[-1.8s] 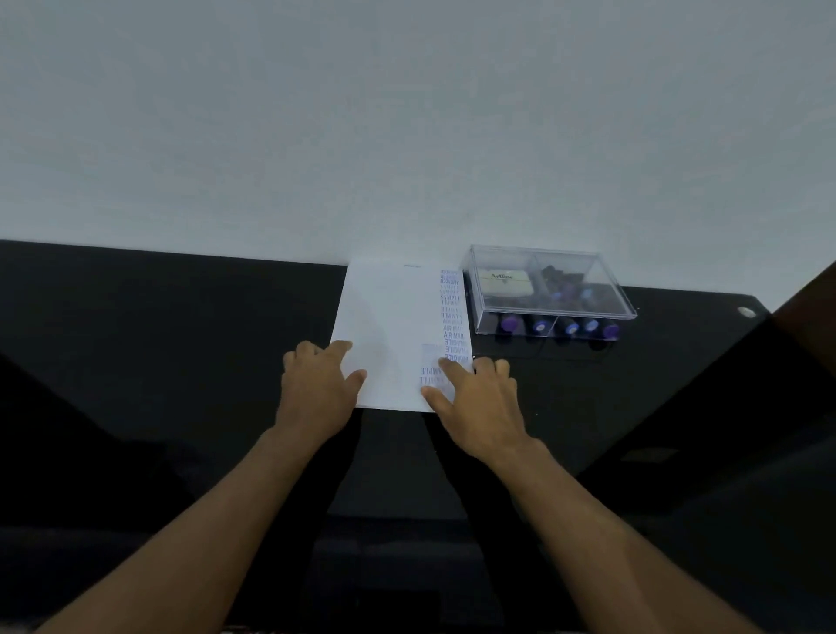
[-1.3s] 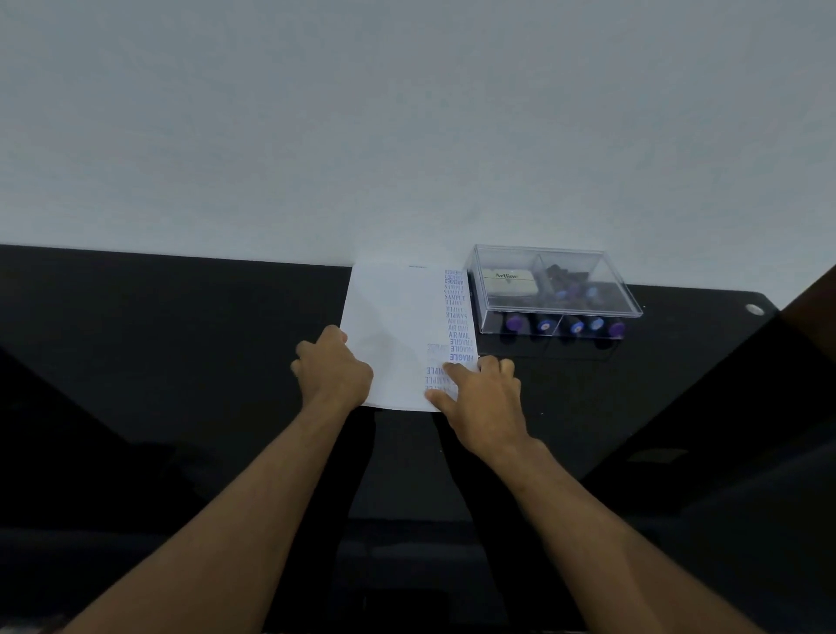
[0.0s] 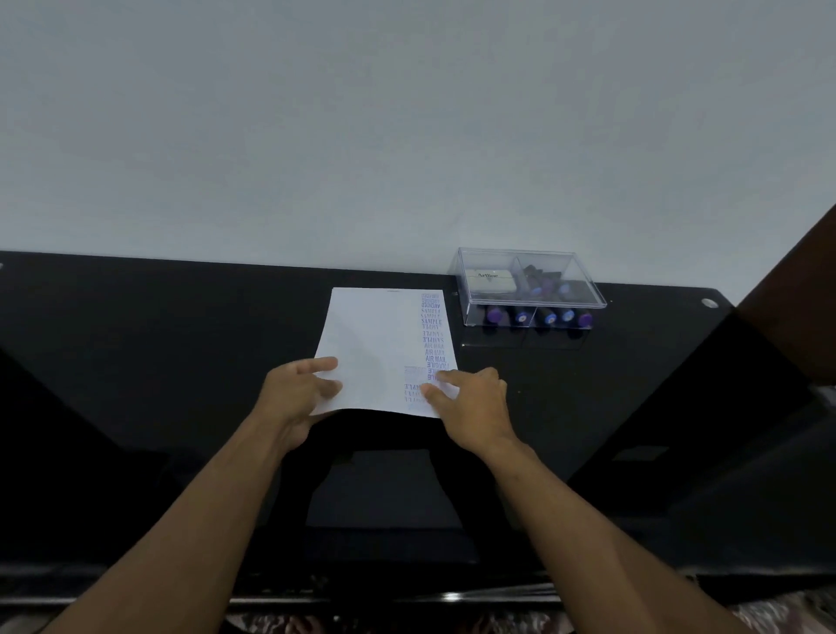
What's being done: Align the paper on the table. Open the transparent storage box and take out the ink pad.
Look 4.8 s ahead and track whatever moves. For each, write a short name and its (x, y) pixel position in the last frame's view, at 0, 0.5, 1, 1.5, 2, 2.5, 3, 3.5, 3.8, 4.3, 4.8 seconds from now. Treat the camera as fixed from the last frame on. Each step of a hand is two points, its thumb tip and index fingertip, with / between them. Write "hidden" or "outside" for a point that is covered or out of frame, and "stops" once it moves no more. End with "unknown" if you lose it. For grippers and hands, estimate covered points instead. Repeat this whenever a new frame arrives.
white paper with blue stamp marks: (387, 349) (385, 415) (387, 422) (387, 418) stops
transparent storage box: (528, 297) (528, 297) (528, 297) (528, 297) (528, 297) (528, 297) (524, 293) (528, 310) (527, 346) (538, 418) (543, 434)
clear plastic box lid: (529, 278) (529, 278) (529, 278) (529, 278) (529, 278) (529, 278) (527, 275) (531, 291) (532, 326) (544, 401) (551, 420)
Artline ink pad: (491, 281) (491, 281) (491, 281) (491, 281) (491, 281) (491, 281) (492, 279) (494, 291) (489, 325) (490, 390) (495, 406)
left hand: (341, 390)/(339, 365) (322, 473)/(312, 427) (319, 481)/(315, 479) (317, 485)/(309, 439) (400, 396)/(377, 361) (503, 303)/(484, 279) (498, 286)/(478, 269) (497, 300)/(477, 280) (491, 340)/(469, 314) (491, 420)/(464, 383) (500, 441)/(471, 399)
right hand: (427, 382)/(443, 370) (435, 464)/(449, 438) (437, 476)/(458, 457) (430, 474)/(448, 471) (469, 399)/(504, 360) (557, 305)/(581, 285) (568, 281)/(573, 279) (577, 301)/(590, 288) (588, 338)/(602, 320) (608, 421)/(624, 394) (616, 443)/(634, 415)

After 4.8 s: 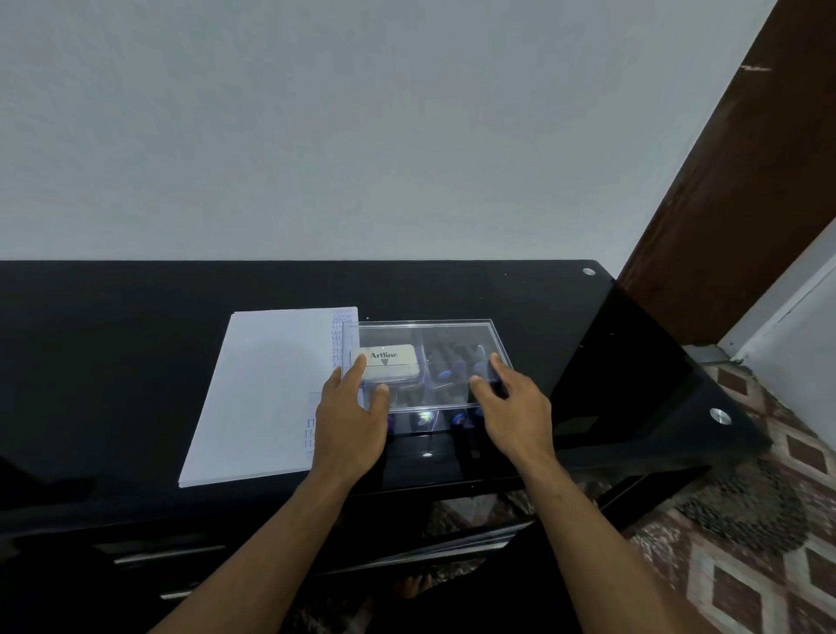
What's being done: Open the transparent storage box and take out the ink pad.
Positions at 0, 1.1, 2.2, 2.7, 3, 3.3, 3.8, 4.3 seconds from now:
clear plastic box lid: (427, 363) (411, 346) (120, 331) (120, 336) (120, 338) (110, 343) stops
left hand: (382, 384)/(359, 354) (366, 359)/(336, 329) (59, 352)/(35, 336) (61, 354)/(46, 335) (56, 350)/(57, 338) (103, 352)/(99, 332) (300, 344)/(299, 316) (368, 351)/(368, 329)
right hand: (478, 375)/(497, 353) (462, 346)/(479, 330) (147, 342)/(179, 322) (141, 350)/(182, 324) (135, 349)/(175, 324) (166, 340)/(204, 316) (340, 335)/(359, 325) (404, 345)/(411, 323)

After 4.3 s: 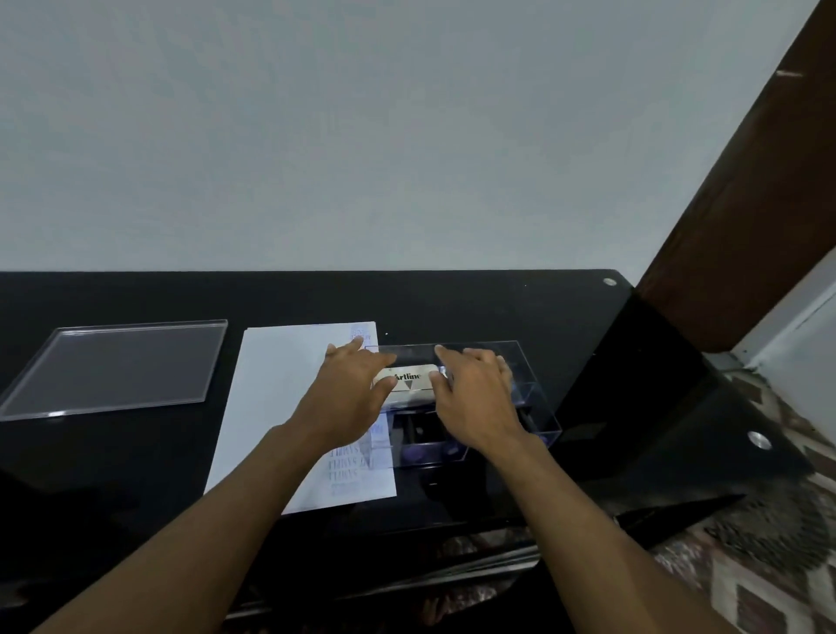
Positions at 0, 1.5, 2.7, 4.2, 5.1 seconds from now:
Artline ink pad: (409, 383) (403, 370) (347, 374) (68, 461) (68, 445)
left hand: (395, 376)/(393, 351) (388, 375)/(394, 364) (330, 392)/(310, 361) (49, 497)/(27, 461) (46, 498)/outside
right hand: (434, 370)/(439, 345) (415, 364)/(410, 353) (366, 396)/(380, 356) (75, 488)/(110, 436) (137, 391)/(127, 385)

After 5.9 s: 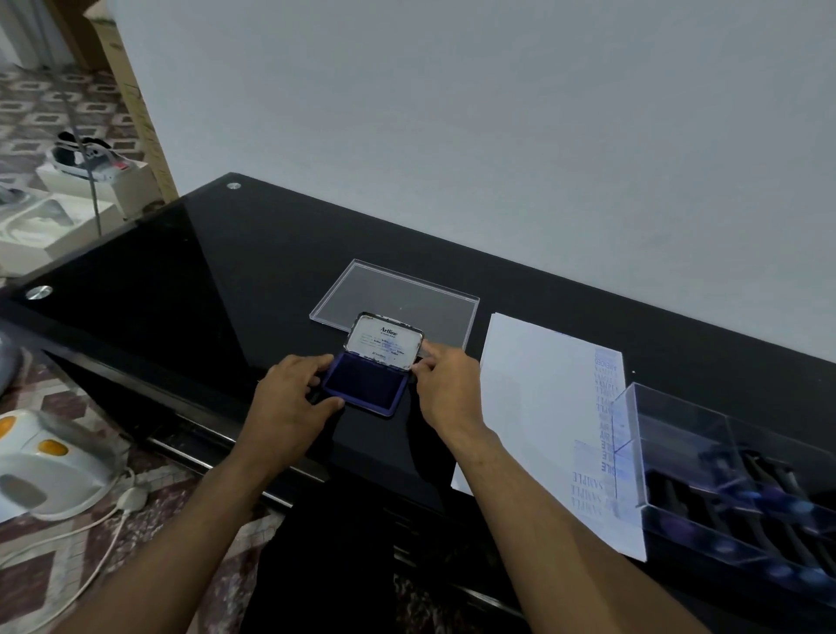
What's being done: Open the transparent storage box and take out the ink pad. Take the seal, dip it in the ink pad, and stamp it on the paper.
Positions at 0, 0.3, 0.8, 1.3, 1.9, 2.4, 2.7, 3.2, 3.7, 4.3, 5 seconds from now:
black stamp with purple knob: (671, 511) (671, 511) hidden hidden hidden (693, 488) (699, 485) (575, 414) (402, 375) (369, 367) (368, 367)
left hand: (339, 403)/(333, 356) (395, 393)/(383, 348) (613, 463)/(609, 415) (616, 481)/(611, 440) (605, 480)/(599, 453) (610, 483)/(601, 451) (614, 480)/(604, 446) (511, 440)/(499, 396) (340, 403)/(325, 369) (321, 393)/(314, 357) (321, 393)/(314, 358)
right hand: (428, 362)/(412, 363) (480, 370)/(487, 352) (682, 452)/(681, 450) (686, 492)/(712, 540) (676, 484)/(676, 502) (706, 491)/(706, 484) (711, 489)/(710, 479) (582, 416)/(580, 403) (401, 374)/(397, 344) (362, 360)/(359, 346) (356, 367)/(358, 348)

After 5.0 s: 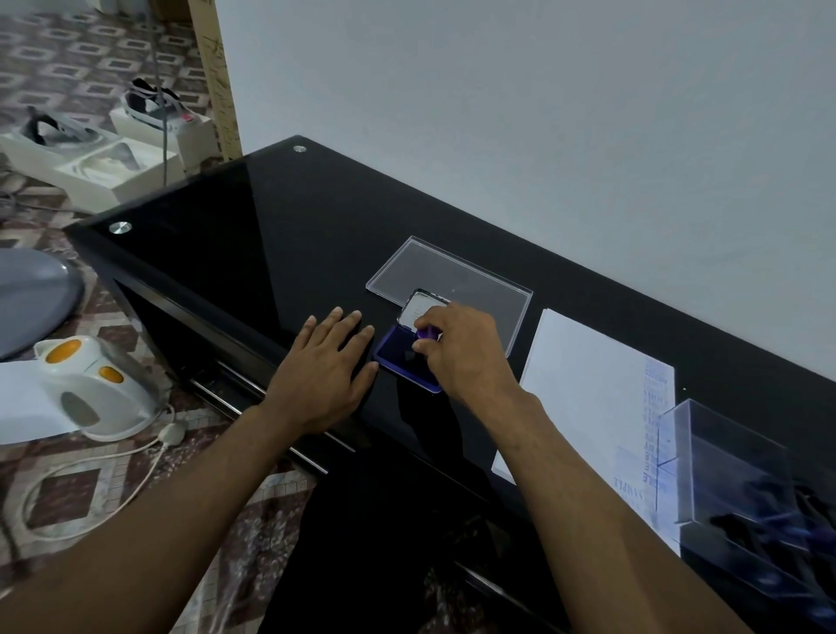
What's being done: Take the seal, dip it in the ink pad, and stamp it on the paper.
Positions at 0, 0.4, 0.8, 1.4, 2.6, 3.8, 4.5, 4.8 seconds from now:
black stamp with purple knob: (422, 342) (421, 341) (421, 344) (423, 341) (643, 431) (659, 439) stops
left hand: (375, 360)/(368, 326) (375, 360)/(368, 328) (375, 361)/(367, 327) (375, 361)/(368, 327) (576, 419)/(569, 369) (599, 426)/(596, 390) stops
right hand: (415, 340)/(417, 322) (421, 334)/(418, 322) (412, 347)/(418, 340) (421, 335)/(418, 325) (646, 423)/(650, 400) (664, 432)/(667, 411) (656, 430)/(656, 413) (659, 427)/(659, 408)

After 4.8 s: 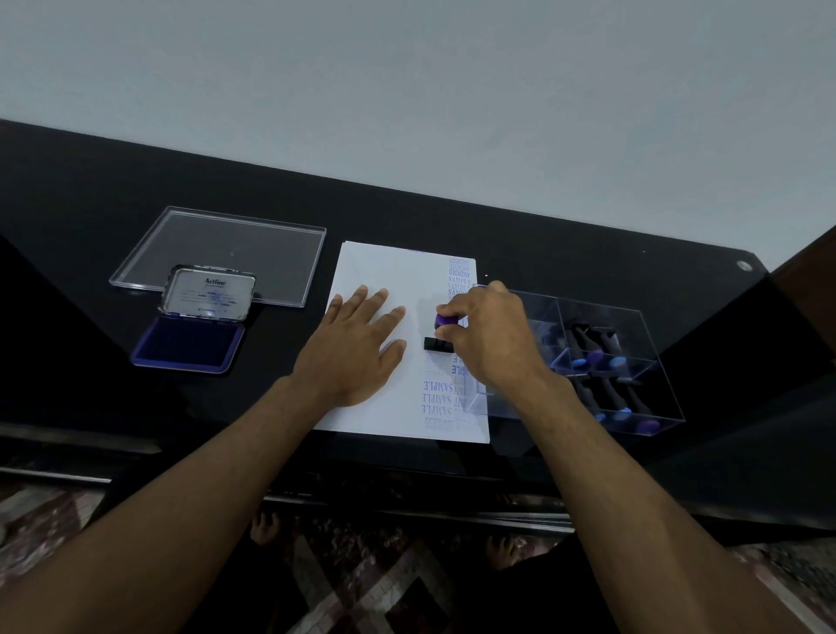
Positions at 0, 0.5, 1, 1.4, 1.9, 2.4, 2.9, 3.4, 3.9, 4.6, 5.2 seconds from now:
black stamp with purple knob: (443, 333) (442, 332) (442, 334) (443, 334) (445, 329) (475, 309) (473, 311) (468, 311) (337, 311) (156, 322) (169, 326)
left hand: (400, 340)/(400, 304) (399, 340)/(400, 305) (400, 341)/(400, 305) (401, 340)/(401, 304) (402, 339)/(401, 304) (401, 341)/(400, 305) (401, 340)/(400, 304) (399, 338)/(397, 301) (269, 336)/(263, 296) (122, 364)/(112, 326) (130, 363)/(126, 324)
right hand: (442, 321)/(443, 302) (444, 322)/(444, 303) (443, 323)/(444, 303) (444, 324)/(445, 304) (445, 320)/(446, 301) (489, 298)/(492, 290) (488, 299)/(494, 289) (486, 299)/(495, 280) (347, 298)/(345, 277) (151, 312)/(152, 298) (159, 324)/(159, 308)

